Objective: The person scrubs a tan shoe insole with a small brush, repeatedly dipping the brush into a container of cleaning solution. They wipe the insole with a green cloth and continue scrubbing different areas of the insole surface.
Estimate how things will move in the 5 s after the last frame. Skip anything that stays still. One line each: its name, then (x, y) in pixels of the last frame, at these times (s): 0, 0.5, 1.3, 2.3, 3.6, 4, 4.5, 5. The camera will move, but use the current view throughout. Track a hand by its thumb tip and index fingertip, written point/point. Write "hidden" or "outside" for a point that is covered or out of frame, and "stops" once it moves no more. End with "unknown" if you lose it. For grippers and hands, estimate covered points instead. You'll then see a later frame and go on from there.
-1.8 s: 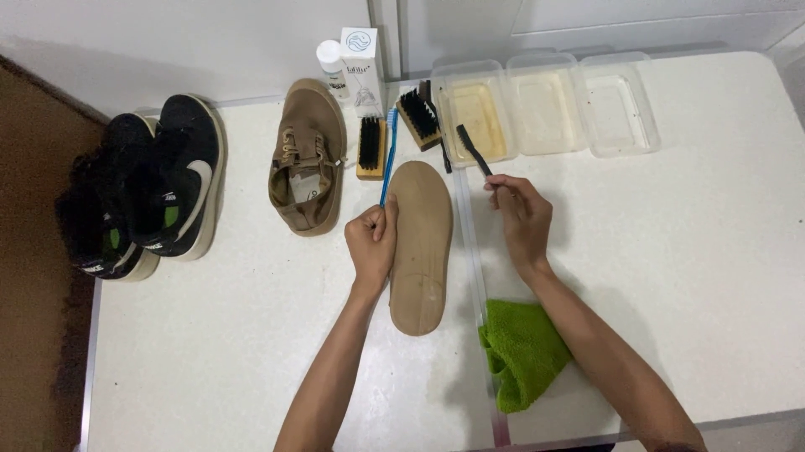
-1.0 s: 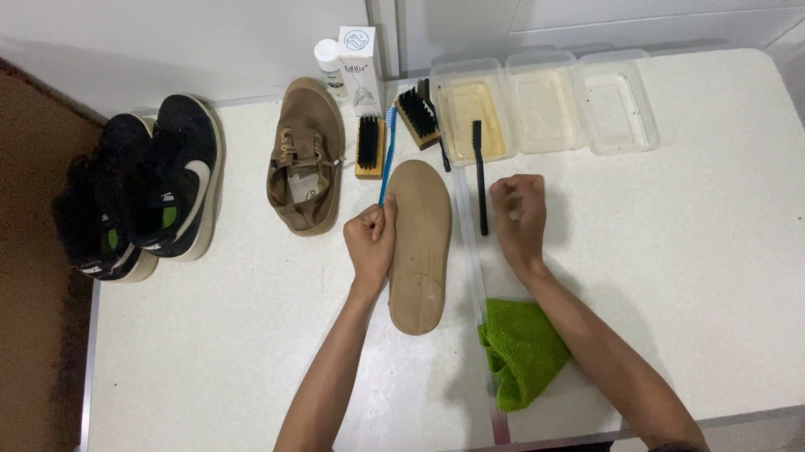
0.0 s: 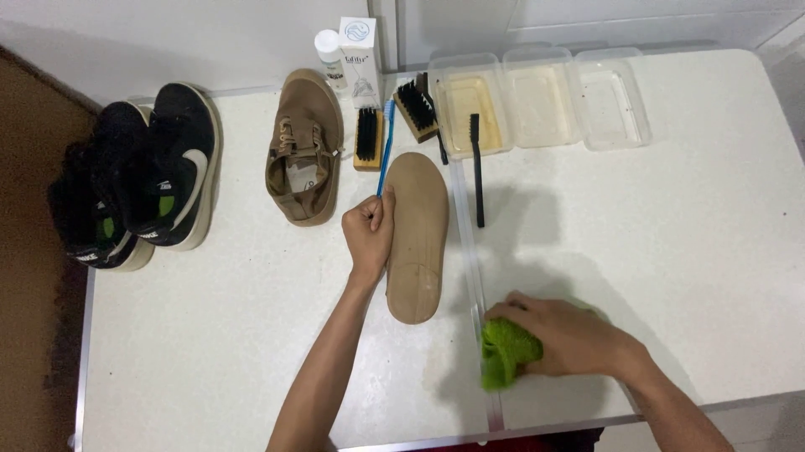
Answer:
green cloth: (516, 348) (451, 257) (441, 345) (453, 224) (509, 318) (504, 300) stops
tan shoe sole (insole): (416, 237) (416, 237) (416, 237) (416, 237) (416, 237) (416, 237) (417, 220) (420, 199)
left hand: (387, 188)/(371, 231) (386, 188)/(379, 231) (385, 189)/(371, 231) (388, 187)/(380, 229) (386, 187)/(380, 229) (387, 185)/(381, 228) (386, 179)/(377, 183) (368, 191)/(376, 182)
right hand: (517, 374)/(487, 322) (448, 274)/(436, 227) (443, 352)/(416, 331) (458, 229)/(483, 199) (465, 314)/(458, 282) (438, 236)/(449, 197) (430, 238)/(444, 180) (438, 215)/(450, 183)

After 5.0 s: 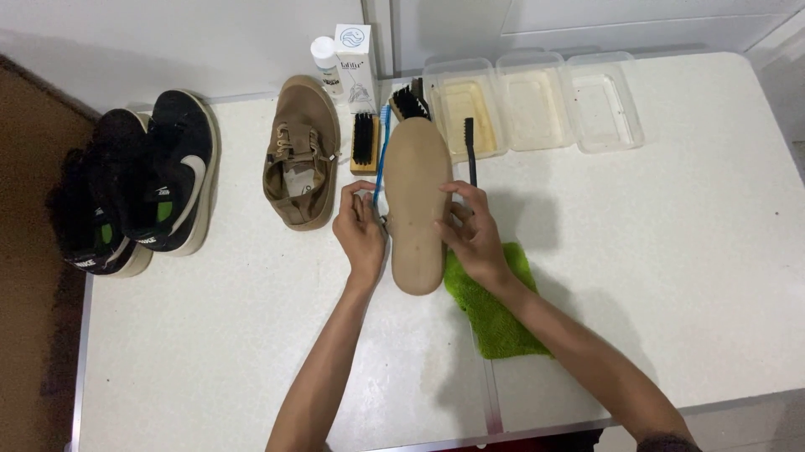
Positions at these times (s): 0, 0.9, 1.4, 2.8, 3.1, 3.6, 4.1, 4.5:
black toothbrush-style brush: (472, 164) (472, 164) (479, 169) (508, 147) (510, 147) (513, 143) (471, 193) (452, 220)
tan shoe sole (insole): (418, 206) (415, 222) stops
left hand: (365, 198)/(373, 190) (388, 194)/(378, 189) stops
right hand: (435, 222)/(447, 189) (501, 175)/(484, 162) (470, 185)/(467, 177) (515, 146)/(518, 154) (516, 145)/(518, 153) (525, 141)/(522, 150) (491, 165)/(476, 182) (464, 188)/(456, 208)

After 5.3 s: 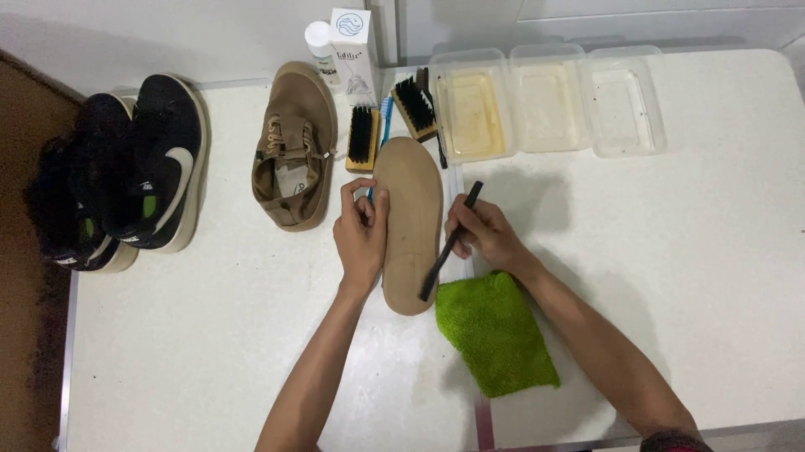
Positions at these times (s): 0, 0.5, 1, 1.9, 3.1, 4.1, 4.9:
black toothbrush-style brush: (452, 240) (460, 228) (459, 240) (454, 246) (458, 234) (469, 218) (477, 213)
right hand: (459, 202)/(449, 228) (472, 192)/(459, 215) (465, 200)/(457, 225) (458, 211)/(449, 234) (463, 196)/(457, 219) (480, 180)/(472, 205) (496, 175)/(483, 201)

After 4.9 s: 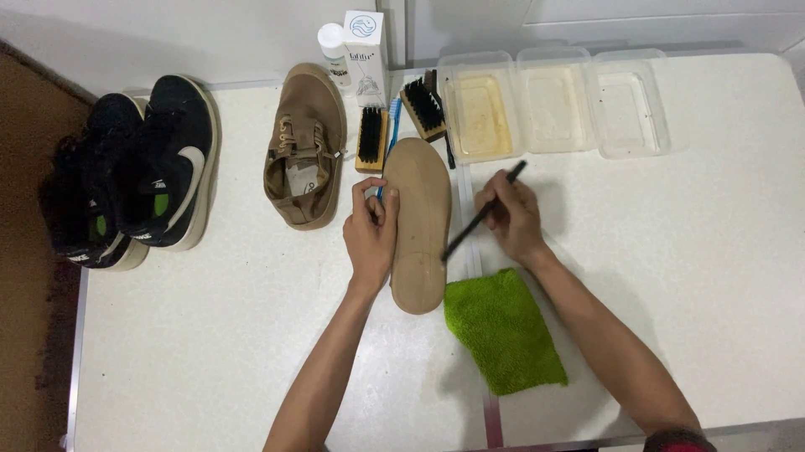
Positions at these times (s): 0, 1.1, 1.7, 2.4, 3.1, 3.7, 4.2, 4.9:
black toothbrush-style brush: (483, 211) (526, 148) (525, 147) (529, 147) (467, 229) (468, 223) (469, 222) (464, 234)
right hand: (502, 174)/(489, 199) (543, 153)/(526, 147) (545, 152)/(527, 149) (568, 155)/(541, 151) (484, 190)/(471, 214) (486, 186)/(471, 209) (486, 186)/(470, 210) (479, 194)/(463, 220)

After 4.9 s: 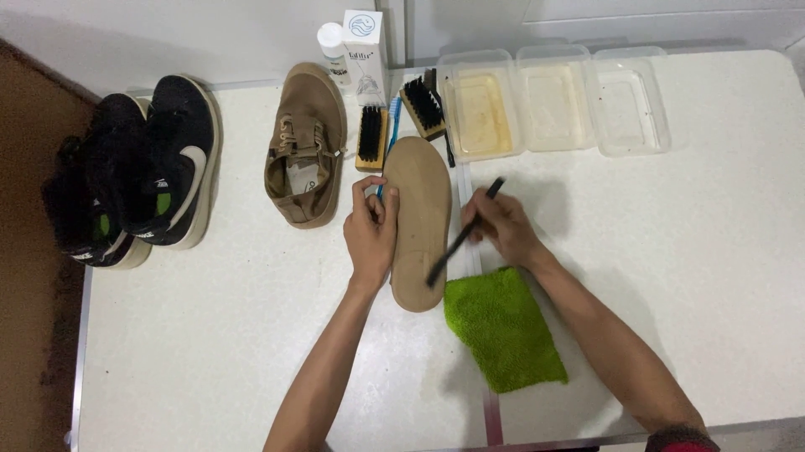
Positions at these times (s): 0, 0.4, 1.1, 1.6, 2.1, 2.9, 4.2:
black toothbrush-style brush: (465, 232) (464, 233) (471, 217) (468, 215) (474, 213) (467, 225) (464, 236)
right hand: (480, 193)/(465, 219) (478, 195)/(463, 221) (490, 178)/(474, 205) (489, 177)/(474, 202) (493, 174)/(478, 199) (484, 187)/(470, 212) (476, 198)/(463, 223)

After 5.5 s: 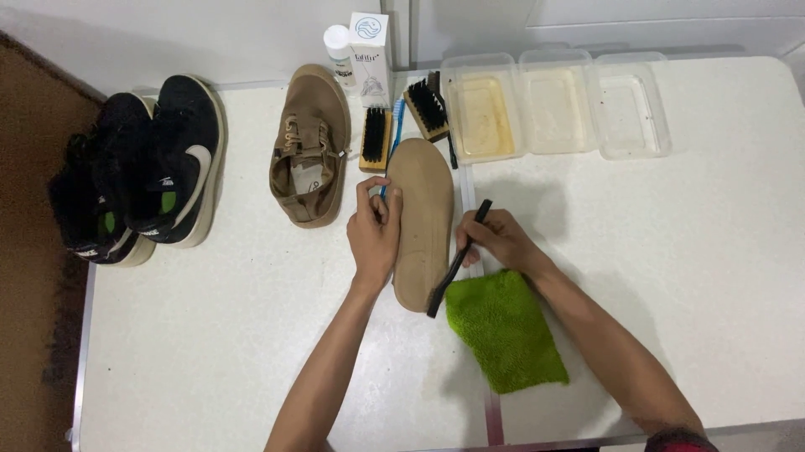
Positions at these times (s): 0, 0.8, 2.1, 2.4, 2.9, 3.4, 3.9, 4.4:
black toothbrush-style brush: (459, 257) (468, 251) (531, 146) (531, 146) (474, 246) (463, 257) (457, 262) (463, 249)
right hand: (466, 220)/(457, 247) (473, 209)/(465, 239) (550, 149)/(539, 143) (552, 149)/(538, 144) (488, 203)/(475, 229) (473, 219)/(463, 249) (467, 224)/(456, 254) (479, 212)/(466, 240)

